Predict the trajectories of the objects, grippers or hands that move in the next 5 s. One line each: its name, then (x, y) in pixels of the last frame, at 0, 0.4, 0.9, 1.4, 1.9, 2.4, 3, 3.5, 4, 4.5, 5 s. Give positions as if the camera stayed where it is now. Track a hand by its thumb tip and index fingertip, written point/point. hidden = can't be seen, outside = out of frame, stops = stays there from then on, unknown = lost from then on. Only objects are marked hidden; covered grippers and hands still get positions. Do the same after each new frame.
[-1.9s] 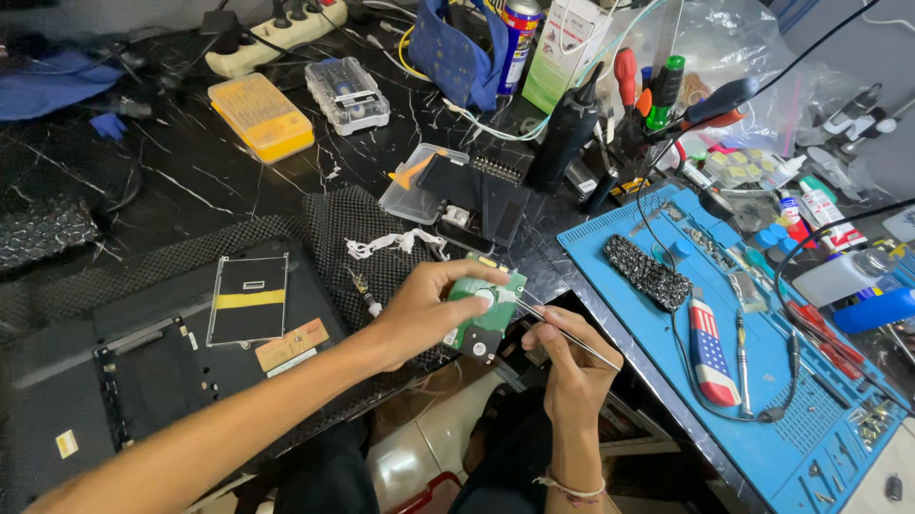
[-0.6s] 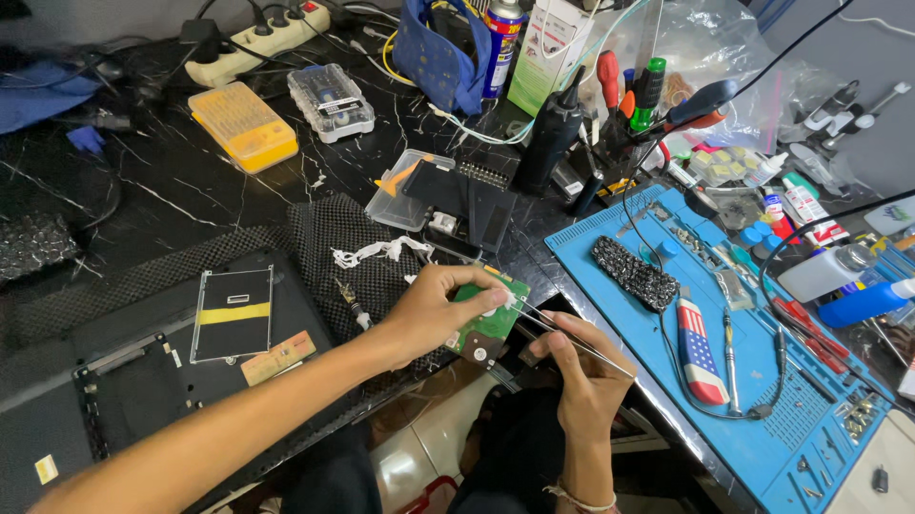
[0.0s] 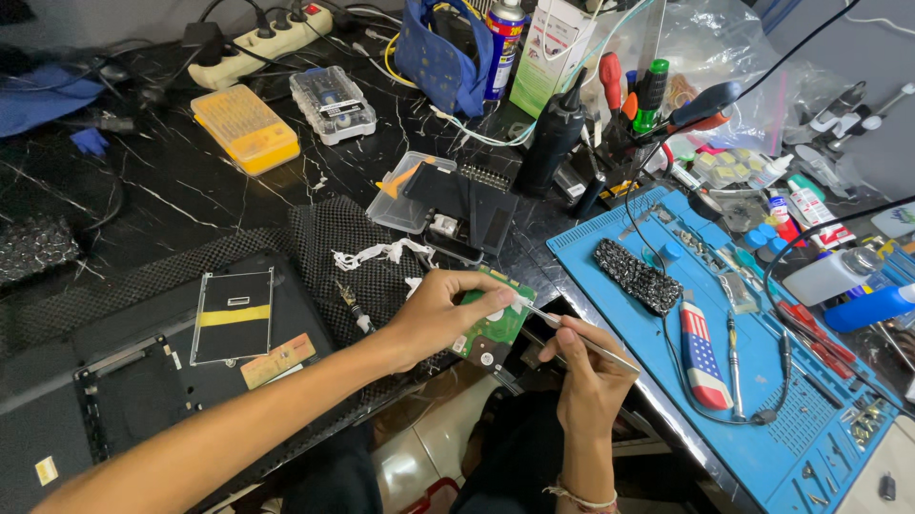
hard drive with green circuit board: (495, 323) (496, 318) (502, 308) (506, 307) (508, 300) (512, 296) (512, 293) (497, 281) (450, 257) (430, 249) (449, 196)
metal tweezers: (582, 340) (580, 332) (585, 322) (590, 319) (584, 316) (596, 315) (587, 315) (564, 318) (521, 294) (494, 284) (493, 220)
small white tissue wad: (519, 301) (517, 298) (524, 286) (536, 282) (528, 289) (540, 277) (528, 282) (510, 288) (461, 268) (433, 261) (440, 203)
left hand: (511, 293)/(518, 301) (511, 292)/(509, 310) (526, 296)/(524, 294) (524, 294)/(534, 289) (534, 300)/(536, 277) (523, 287)/(533, 269) (514, 291)/(521, 257) (492, 310)/(492, 245) (457, 310)/(431, 216) (424, 302)/(413, 209) (442, 235)/(437, 161)
right hand: (561, 329)/(563, 319) (561, 321)/(558, 311) (569, 316)/(568, 302) (579, 313)/(578, 301) (575, 310)/(573, 300) (584, 306)/(585, 296) (571, 306)/(573, 300) (551, 311)/(551, 303) (510, 289)/(508, 281) (481, 279)/(477, 271) (471, 212)/(473, 203)

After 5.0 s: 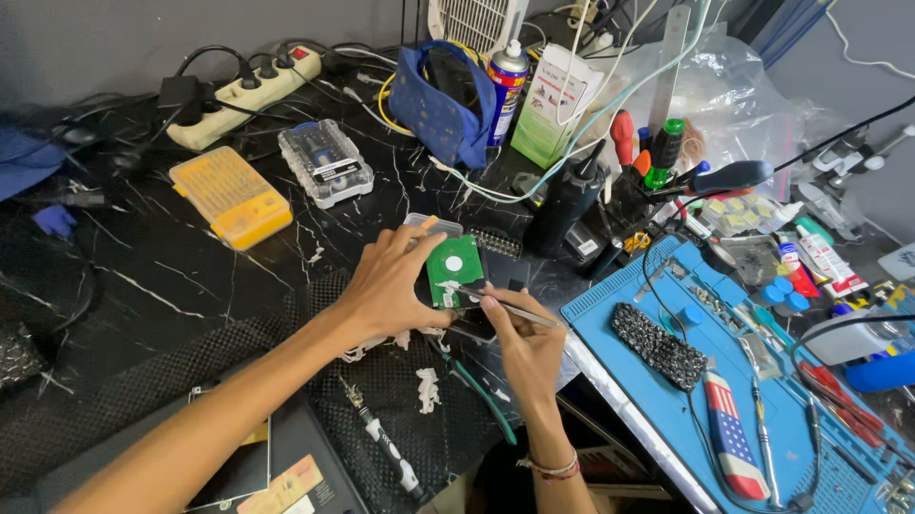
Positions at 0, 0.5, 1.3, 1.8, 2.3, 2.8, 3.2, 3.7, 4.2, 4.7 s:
metal tweezers: (508, 307) (509, 295) (509, 352) (425, 416) (347, 437) (367, 424) (429, 437) (412, 429) stops
small white tissue wad: (449, 288) (457, 271) (444, 344) (297, 435) (217, 460) (264, 458) (363, 419) (396, 382) hidden hidden
twisted white tissue strip: (375, 343) (375, 343) (375, 343) (375, 343) (375, 343) (375, 343) (375, 343) (375, 343) (375, 343) (428, 332)
left hand: (451, 318)/(442, 233) (462, 306)/(451, 244) (429, 353)/(440, 343) (287, 447)/(293, 439) (211, 472)/(207, 459) (254, 471)/(250, 469) (350, 417)/(352, 417) (384, 380)/(384, 384) (400, 380)/(401, 386) (434, 341)/(449, 329)
right hand: (483, 299)/(485, 287) (487, 284)/(488, 281) (497, 347)/(491, 337) (427, 406)/(414, 405) (341, 428)/(334, 422) (357, 417)/(354, 406) (421, 431)/(416, 414) (410, 429)/(412, 425) (467, 398)/(469, 387) (516, 401)/(504, 391)

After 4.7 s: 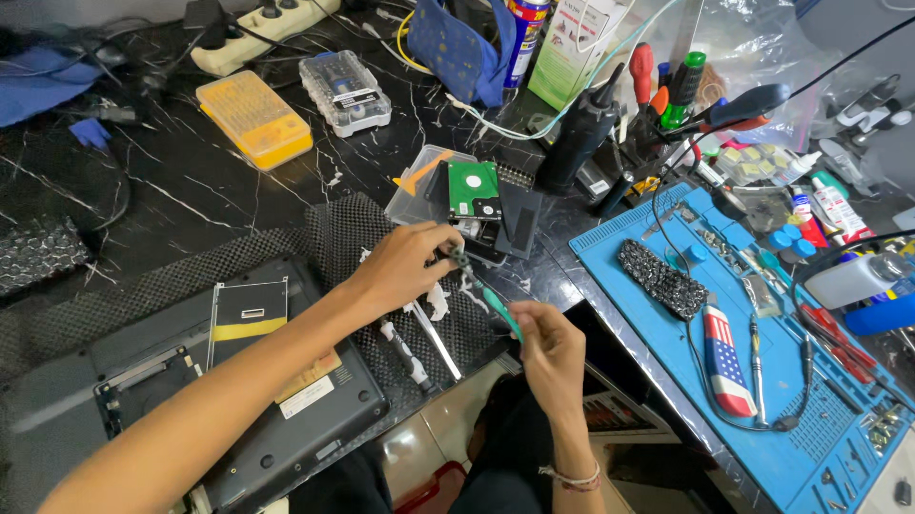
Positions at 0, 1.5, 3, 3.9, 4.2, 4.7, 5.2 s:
teal and black toothbrush: (493, 300) (480, 309) (386, 320) (390, 342) (376, 348) (380, 345) (380, 340)
twisted white tissue strip: (440, 257) (395, 239) (320, 297) (315, 276) (328, 283) (315, 273) (312, 300)
left hand: (446, 260)/(460, 250) (397, 236)/(397, 239) (305, 291)/(328, 283) (299, 295)/(306, 286) (311, 307)/(316, 304) (284, 276)/(280, 279) (296, 290)/(298, 290)
right hand: (522, 318)/(510, 308) (494, 335)/(485, 317) (398, 346)/(388, 322) (399, 368)/(383, 343) (386, 373)/(367, 355) (392, 370)/(376, 347) (391, 365)/(381, 339)

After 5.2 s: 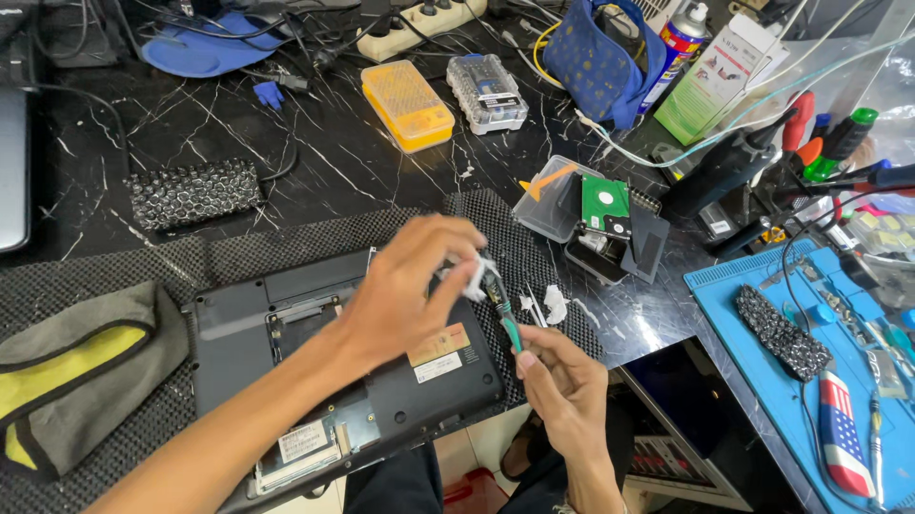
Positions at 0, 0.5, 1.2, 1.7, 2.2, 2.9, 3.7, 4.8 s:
teal and black toothbrush: (510, 330) (527, 328) (506, 329) (401, 360) (230, 405) (237, 384) (175, 392) (267, 298)
twisted white tissue strip: (479, 278) (486, 270) (468, 276) (334, 330) (136, 424) (176, 476) stops
grey and yellow microfiber cloth: (89, 376) (89, 376) (89, 376) (89, 376) (89, 376) (117, 360) (80, 394) (53, 385)
left hand: (472, 266)/(475, 267) (468, 262)/(490, 246) (461, 258)/(473, 249) (315, 324)/(324, 310) (77, 432)/(94, 433) (91, 328)/(94, 340) outside/(65, 330) outside/(33, 327)
right hand: (523, 355)/(515, 329) (537, 351)/(530, 328) (523, 352)/(504, 330) (424, 379)/(400, 357) (258, 418)/(235, 410) (260, 399)/(243, 388) (190, 417)/(172, 386) (282, 334)/(270, 307)

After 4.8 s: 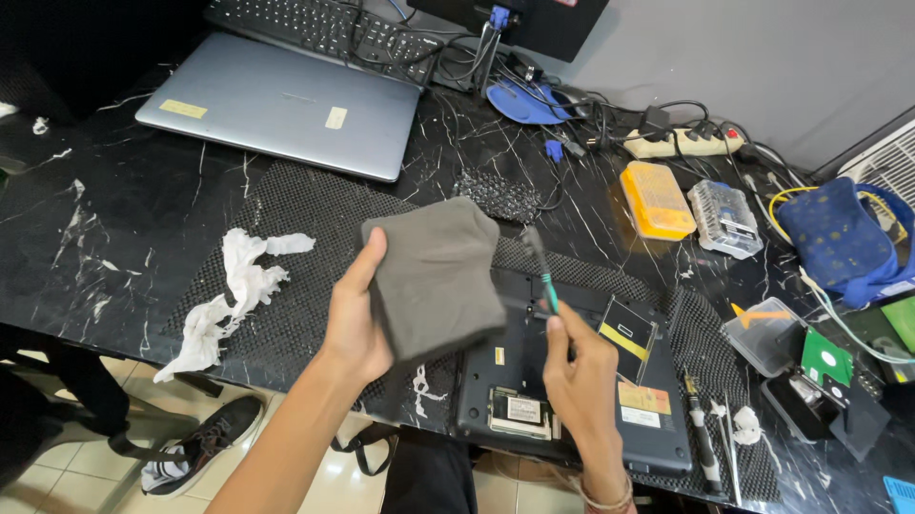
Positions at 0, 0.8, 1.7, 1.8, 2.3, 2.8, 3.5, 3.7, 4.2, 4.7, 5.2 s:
teal and black toothbrush: (550, 293) (495, 318) (631, 313) (628, 314) (639, 333) (735, 436) outside outside outside outside outside
grey and yellow microfiber cloth: (433, 280) (450, 290) (545, 337) (549, 344) (547, 306) (703, 389) outside outside outside outside outside
left hand: (378, 234)/(426, 239) (398, 244)/(440, 243) (524, 317)/(524, 290) (546, 301)/(539, 278) (571, 253)/(556, 249) (688, 340)/(703, 332) outside outside outside outside outside
right hand: (554, 323)/(543, 300) (509, 342)/(495, 317) (576, 342)/(612, 343) (575, 341)/(596, 327) (645, 324)/(615, 350) (745, 457)/(717, 457) outside outside outside outside outside

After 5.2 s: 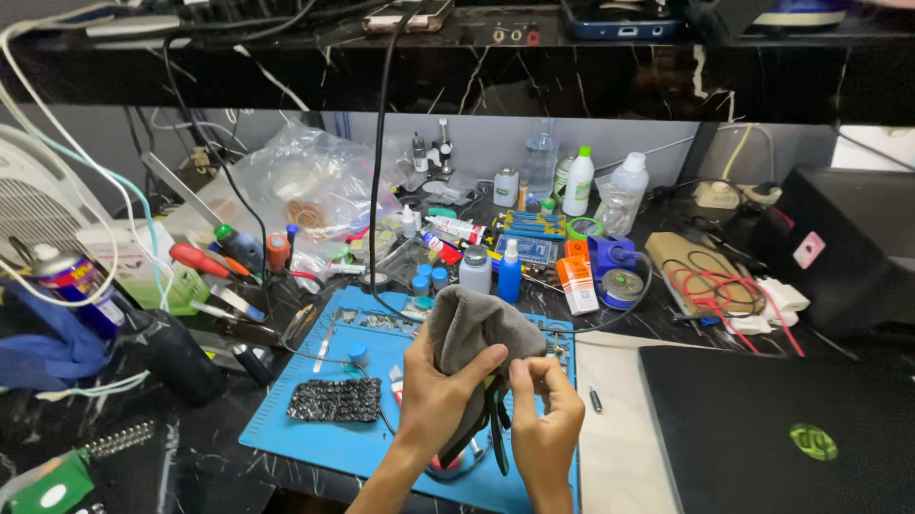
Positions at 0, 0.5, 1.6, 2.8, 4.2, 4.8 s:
teal and black toothbrush: (499, 407) (473, 364) hidden hidden outside outside
grey and yellow microfiber cloth: (479, 343) (485, 287) (488, 256) hidden outside outside
blue spray bottle: (509, 274) (509, 274) (521, 273) outside outside outside
small clear bottle cap: (510, 248) (510, 248) (520, 257) outside outside outside
left hand: (502, 347)/(480, 313) (508, 297)/(495, 264) (510, 271)/(502, 248) unknown
right hand: (520, 364)/(512, 382) (519, 309)/(522, 296) (512, 252)/(525, 242) outside outside outside

